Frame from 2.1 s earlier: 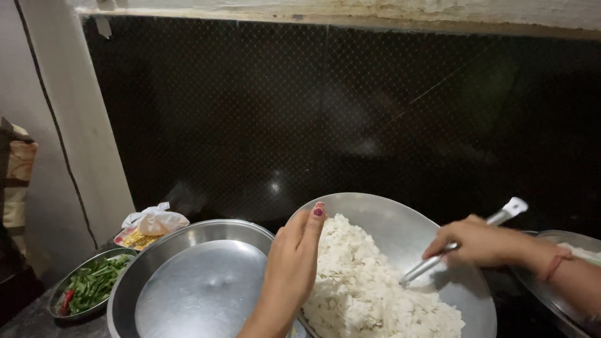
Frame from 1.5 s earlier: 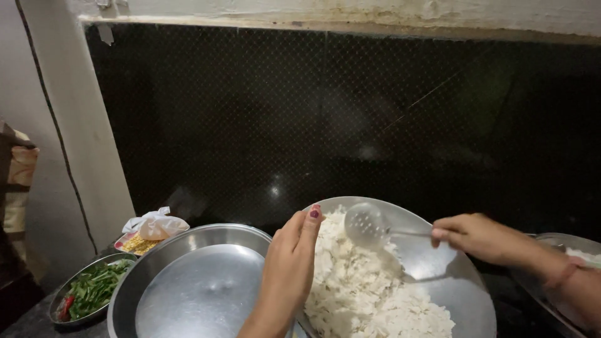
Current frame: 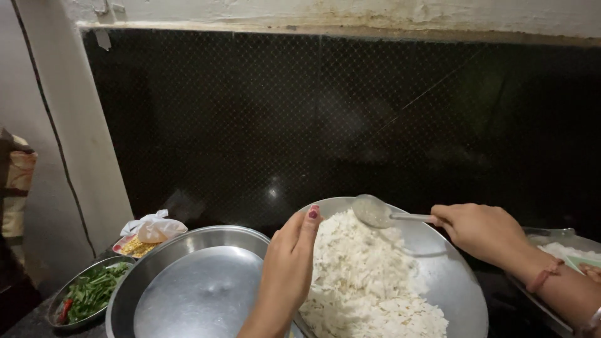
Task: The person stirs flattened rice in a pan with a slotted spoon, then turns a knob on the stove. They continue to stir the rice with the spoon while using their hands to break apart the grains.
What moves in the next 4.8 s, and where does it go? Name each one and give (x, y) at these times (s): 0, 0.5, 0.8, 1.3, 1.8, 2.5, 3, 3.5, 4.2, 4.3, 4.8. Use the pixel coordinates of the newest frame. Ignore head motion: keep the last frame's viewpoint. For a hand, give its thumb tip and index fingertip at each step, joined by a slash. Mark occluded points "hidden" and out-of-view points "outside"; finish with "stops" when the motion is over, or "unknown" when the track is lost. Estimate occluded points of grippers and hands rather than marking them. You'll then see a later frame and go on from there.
steel slotted spoon: (415, 217) (417, 226) (402, 245) (426, 258) stops
white flattened rice: (364, 286) (367, 289) (368, 300) stops
left hand: (311, 207)/(319, 217) (318, 209)/(321, 239) (318, 208)/(324, 243) (335, 217)/(337, 240) (380, 253)/(374, 254) (389, 266)/(390, 271) (391, 270)/(386, 278) (383, 277)/(389, 267) (376, 274)/(387, 272) (379, 276)/(388, 271) (369, 272)/(385, 263)
right hand: (431, 223)/(439, 235) (434, 234)/(434, 230) (417, 252)/(422, 247) (393, 283)/(389, 276) (396, 250)/(391, 247) (402, 279)/(399, 263) (400, 282)/(399, 269) (397, 281)/(395, 268) (407, 283)/(410, 276) stops

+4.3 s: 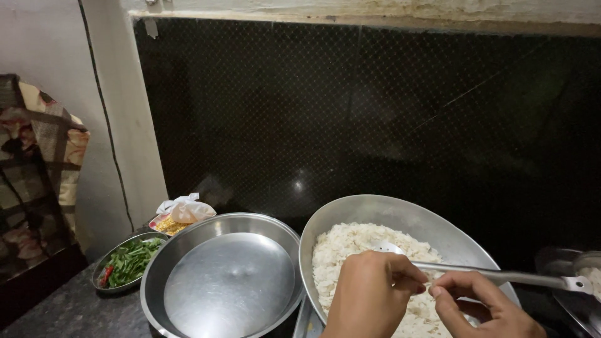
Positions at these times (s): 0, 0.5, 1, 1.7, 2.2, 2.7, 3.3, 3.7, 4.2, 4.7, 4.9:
steel slotted spoon: (460, 269) (460, 269) (444, 269) (464, 218) (476, 223) (420, 281) (501, 257) (467, 317) (449, 240) (503, 226) (467, 216)
white flattened rice: (413, 308) (413, 308) (413, 308) (398, 281) (404, 293) (406, 293) (414, 287) (408, 286) (401, 286) (395, 280) (390, 272)
left hand: (411, 282)/(422, 278) (401, 277)/(419, 270) (368, 250)/(380, 241) (368, 253)/(359, 230) (372, 247)/(361, 227) (365, 239)/(356, 222) (366, 237)/(364, 219) (371, 238)/(366, 224) (365, 239)/(359, 224) (352, 236)/(352, 219) (346, 231)/(343, 219)
right hand: (441, 297)/(445, 286) (440, 297)/(446, 287) (442, 278)/(450, 260) (487, 225)/(470, 213) (498, 231)/(481, 220) (429, 283)/(433, 288) (519, 264)/(510, 258) (481, 325)/(470, 317) (465, 250)/(465, 262) (533, 236)/(524, 226) (489, 222)/(468, 210)

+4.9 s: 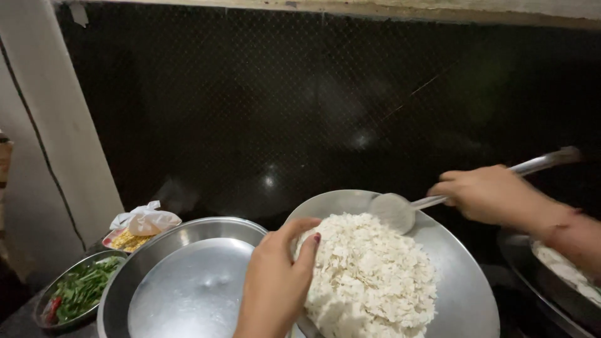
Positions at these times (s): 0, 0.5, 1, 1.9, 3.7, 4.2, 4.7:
steel slotted spoon: (432, 201) (425, 224) (449, 236) (468, 249) hidden hidden (478, 220)
white flattened rice: (366, 277) (369, 275) (375, 290) (364, 287) hidden hidden (394, 301)
left hand: (318, 232)/(314, 218) (301, 225)/(301, 214) (340, 221)/(338, 208) (324, 217)/(325, 205) (361, 247)/(357, 230) (400, 253)/(392, 237) (393, 250)/(383, 236)
right hand: (452, 205)/(432, 195) (441, 214)/(427, 216) (468, 233)/(451, 226) (483, 258)/(490, 246) unknown

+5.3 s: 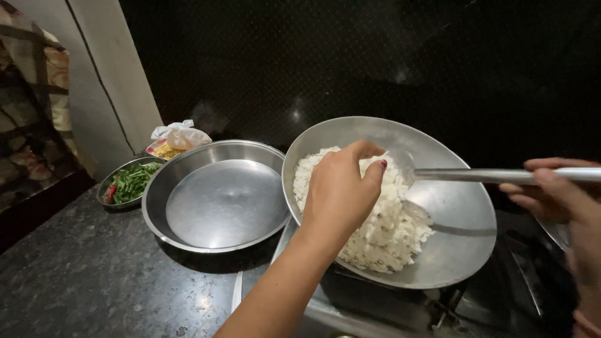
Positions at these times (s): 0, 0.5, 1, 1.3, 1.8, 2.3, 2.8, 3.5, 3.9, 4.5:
steel slotted spoon: (470, 175) (463, 163) (460, 177) (449, 173) (489, 155) (437, 203) (461, 171) (428, 213) (448, 163) (454, 124)
left hand: (379, 162)/(377, 153) (372, 161)/(370, 153) (366, 152)/(366, 144) (368, 156)/(368, 149) (359, 153)/(357, 143) (355, 153)/(353, 144) (354, 153)/(354, 144) (355, 154)/(354, 146) (354, 153)/(356, 146) (349, 155)/(349, 146)
right hand: (541, 165)/(530, 166) (541, 154)/(532, 152) (564, 160)/(567, 158) (502, 187)/(524, 175) (547, 156)/(525, 141) (468, 209)/(465, 206) (533, 163)/(521, 156) (470, 219)/(462, 221) (505, 177)/(502, 183) (530, 119)/(498, 110)

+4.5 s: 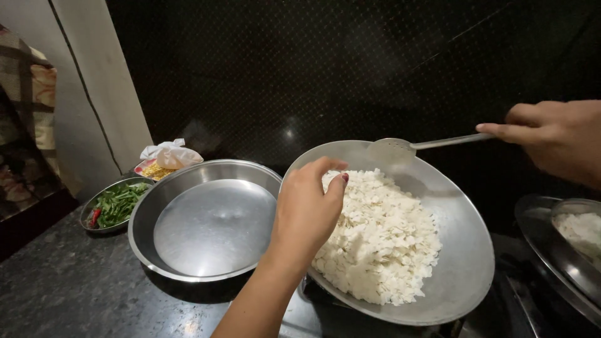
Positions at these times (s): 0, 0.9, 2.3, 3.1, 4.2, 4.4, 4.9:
steel slotted spoon: (443, 142) (428, 189) (432, 198) (457, 227) (418, 211) (411, 213) (517, 257)
white flattened rice: (376, 239) (372, 245) (370, 241) (374, 251) (372, 262) (355, 257) (355, 257)
left hand: (341, 174)/(341, 165) (336, 174)/(335, 165) (336, 176)/(337, 167) (330, 178)/(330, 169) (340, 184)/(340, 174) (345, 191)/(342, 182) (354, 196)/(350, 192)
right hand: (515, 139)/(484, 129) (480, 191)/(483, 204) (487, 211)/(486, 217) (495, 230)/(485, 218) (453, 221)/(463, 216) (433, 226)/(441, 222) (386, 268)/(379, 260)

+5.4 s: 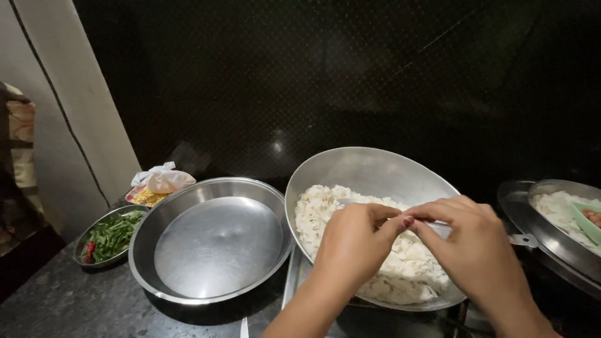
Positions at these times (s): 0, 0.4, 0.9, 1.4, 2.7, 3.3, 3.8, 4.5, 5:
left hand: (404, 218)/(398, 217) (410, 218)/(405, 218) (406, 213)/(407, 214) (402, 209)/(401, 211) (403, 208)/(387, 191) (409, 212)/(407, 219) (405, 203)/(404, 211) (404, 201)/(400, 219) (389, 208)/(386, 207)
right hand: (405, 221)/(408, 219) (411, 228)/(414, 214) (408, 223)/(411, 213) (411, 216)/(414, 213) (406, 215)/(403, 211) (412, 217)/(415, 213) (406, 217)/(410, 210) (411, 209)/(409, 208) (408, 207)/(406, 213)

